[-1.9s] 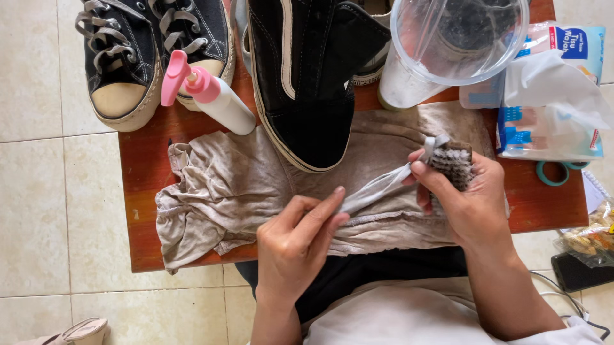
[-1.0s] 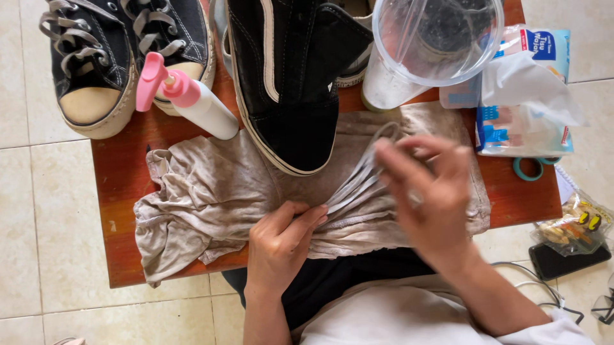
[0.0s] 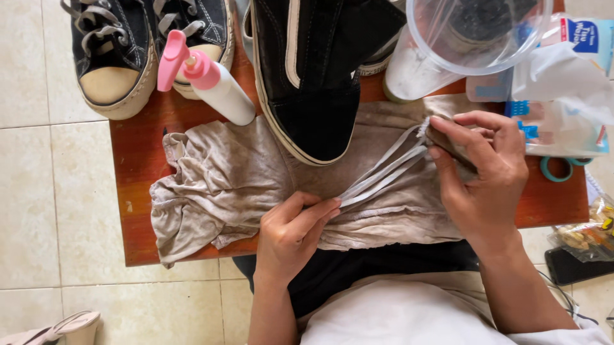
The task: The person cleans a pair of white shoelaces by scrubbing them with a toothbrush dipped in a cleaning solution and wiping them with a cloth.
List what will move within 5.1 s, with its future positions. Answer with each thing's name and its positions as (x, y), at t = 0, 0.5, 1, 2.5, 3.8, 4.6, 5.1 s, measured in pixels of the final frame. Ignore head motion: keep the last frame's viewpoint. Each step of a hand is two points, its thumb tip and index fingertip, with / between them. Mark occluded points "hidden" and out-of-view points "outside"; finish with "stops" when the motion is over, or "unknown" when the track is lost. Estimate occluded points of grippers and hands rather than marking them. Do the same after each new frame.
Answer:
white shoelace: (372, 182) (372, 181) (371, 180) (320, 180) (321, 182) (344, 186) (367, 197)
wooden scrub brush: (451, 146) (438, 146) (436, 146) (434, 150) (434, 139) (474, 106) (474, 106)
left hand: (332, 206)/(337, 200) (334, 207)/(338, 199) (336, 208)/(340, 200) (283, 202)/(275, 194) (294, 217)/(285, 216) (352, 242)/(341, 219) (363, 224)/(348, 191)
right hand: (433, 141)/(436, 119) (425, 143)/(431, 122) (420, 143)/(427, 124) (423, 155)/(430, 130) (435, 148)/(432, 115) (353, 235)/(345, 203) (375, 203)/(369, 200)

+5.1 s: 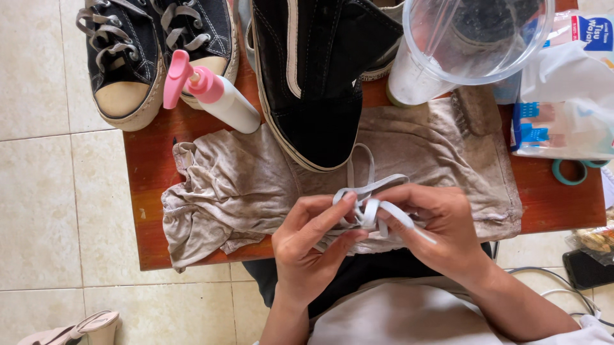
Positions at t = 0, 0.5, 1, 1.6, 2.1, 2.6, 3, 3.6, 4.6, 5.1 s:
white shoelace: (368, 203) (367, 193) (256, 177) (255, 176) (248, 177) (248, 179) (247, 179) (247, 179) (244, 180) (242, 178)
clear plastic toothbrush: (437, 31) (437, 31) (437, 31) (437, 31) (437, 31) (437, 31) (441, 7) (458, 40) (483, 49) (532, 67)
left hand: (364, 230)/(348, 198) (353, 209)/(363, 207) (230, 197)/(216, 203) (375, 221)/(363, 179) (346, 199)/(342, 193) (326, 202)/(340, 193) (326, 200)/(340, 192) (326, 199)/(338, 192) (325, 202)/(336, 192) (337, 200)/(334, 186)
right hand: (377, 209)/(371, 206) (374, 227)/(364, 193) (411, 173)/(408, 160) (406, 187)/(410, 180) (431, 145)/(434, 142) (489, 70)/(448, 22) (444, 55)/(434, 7) (446, 19)/outside (482, 36)/(492, 17) unknown

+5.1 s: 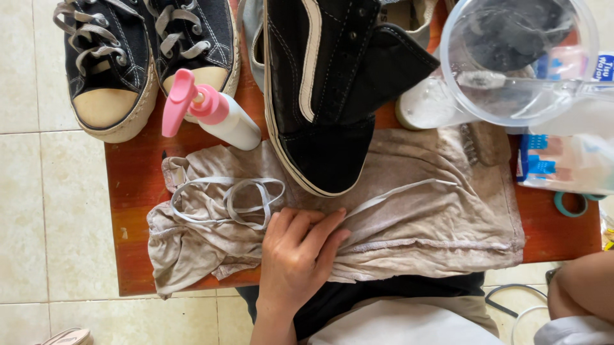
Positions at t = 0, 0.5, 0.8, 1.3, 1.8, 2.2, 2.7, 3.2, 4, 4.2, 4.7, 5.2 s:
white shoelace: (242, 201) (241, 204) (240, 207) (245, 203) (248, 200) (250, 201) (257, 200) stops
clear plastic toothbrush: (534, 94) (561, 107) (550, 122) (535, 129) (463, 207) (429, 219) (439, 217) (447, 211) (434, 224) (458, 202) (462, 199) (451, 203)
left hand: (344, 227)/(341, 213) (334, 226)/(339, 218) (333, 228)/(338, 222) (345, 227)/(342, 218) (340, 225)/(345, 223) (340, 238)/(352, 231) (392, 216)/(396, 202) (384, 209)/(381, 215) (385, 212)/(378, 216) (383, 211)/(378, 217) (381, 214)/(388, 217) (389, 215)/(386, 216)

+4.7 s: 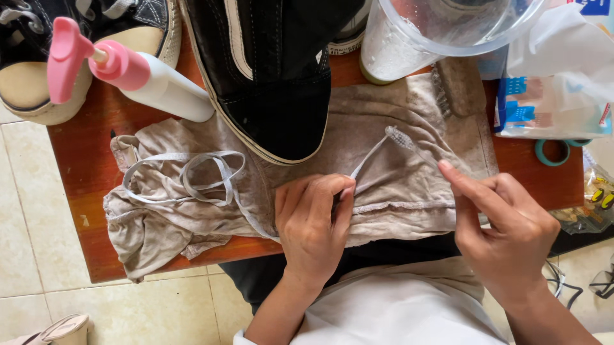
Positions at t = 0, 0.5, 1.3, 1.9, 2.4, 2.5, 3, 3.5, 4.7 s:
clear plastic toothbrush: (432, 161) (421, 166) (423, 166) (423, 163) (415, 167) (412, 175) (433, 160) (401, 189) (425, 169)
left hand: (342, 183)/(349, 186) (350, 184)/(347, 185) (346, 183)/(342, 175) (350, 181)/(345, 181) (339, 186)/(340, 189) (340, 185)/(341, 189) (338, 193)/(342, 186) (337, 202)/(342, 198) (352, 193)/(352, 199)
right hand: (468, 180)/(448, 165) (460, 191)/(438, 166) (458, 185)/(440, 165) (457, 183)/(439, 165) (450, 190)/(431, 167) (442, 197)/(423, 177) (453, 179)/(448, 160) (418, 207)/(412, 190) (438, 188)/(436, 169)

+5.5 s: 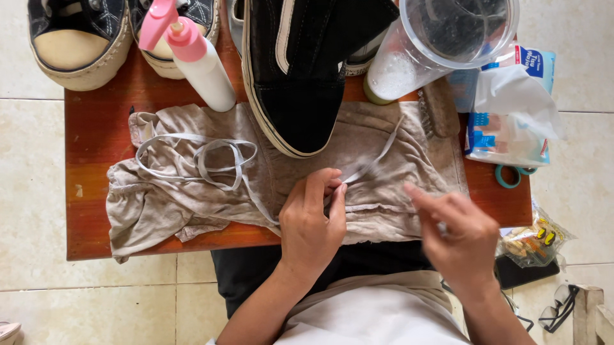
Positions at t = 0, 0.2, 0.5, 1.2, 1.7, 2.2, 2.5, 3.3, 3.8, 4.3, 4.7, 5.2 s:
clear plastic toothbrush: (403, 189) (388, 197) (394, 193) (412, 172) (409, 166) (393, 177) (406, 172) (392, 188) (398, 188) (407, 179) (411, 174) (406, 172)
left hand: (338, 188)/(336, 176) (338, 181)/(338, 179) (342, 177)/(338, 177) (330, 192)/(341, 173) (323, 189)/(325, 192) (321, 189)/(326, 192) (321, 189)/(325, 192) (334, 184)/(341, 184) (331, 189)/(336, 178) (347, 182)/(344, 188) (333, 189)/(344, 181) (327, 192)/(338, 194)
right hand: (419, 208)/(413, 186) (409, 212)/(400, 196) (412, 209)/(404, 191) (423, 192)/(422, 174) (426, 181)/(421, 165) (411, 199)/(408, 182) (419, 191)/(417, 169) (409, 206)/(404, 187) (415, 204)/(412, 186) (422, 193)/(417, 175) (421, 195)/(424, 176) (422, 190)/(418, 171)

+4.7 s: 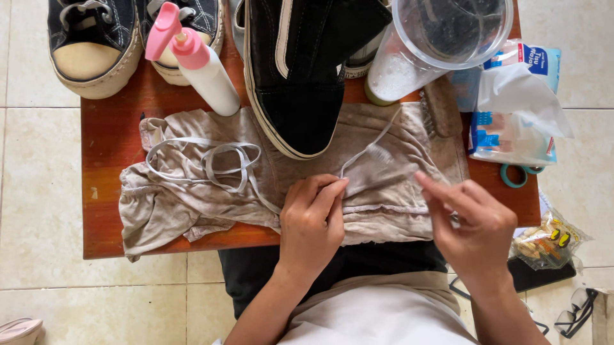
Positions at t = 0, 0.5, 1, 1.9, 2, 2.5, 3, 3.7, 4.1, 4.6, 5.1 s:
clear plastic toothbrush: (413, 174) (408, 172) (393, 190) (413, 173) (414, 176) (409, 172) (390, 187) (414, 163) (386, 188) (418, 163) (394, 183)
left hand: (335, 190)/(345, 182) (329, 193)/(339, 194) (335, 187)/(337, 190) (338, 183)/(337, 181) (338, 184)/(335, 179) (330, 197)/(341, 176) (332, 184)/(332, 179) (323, 197)/(338, 180) (335, 186)/(333, 181) (314, 189)/(329, 177) (310, 195)/(337, 183)
right hand: (423, 195)/(425, 176) (424, 190)/(419, 171) (412, 207)/(405, 188) (425, 188)/(422, 170) (425, 194)/(423, 175) (424, 188)/(420, 170) (407, 206)/(401, 187) (429, 176)/(424, 162) (404, 204)/(398, 187) (433, 178)/(429, 162) (408, 201)/(405, 182)

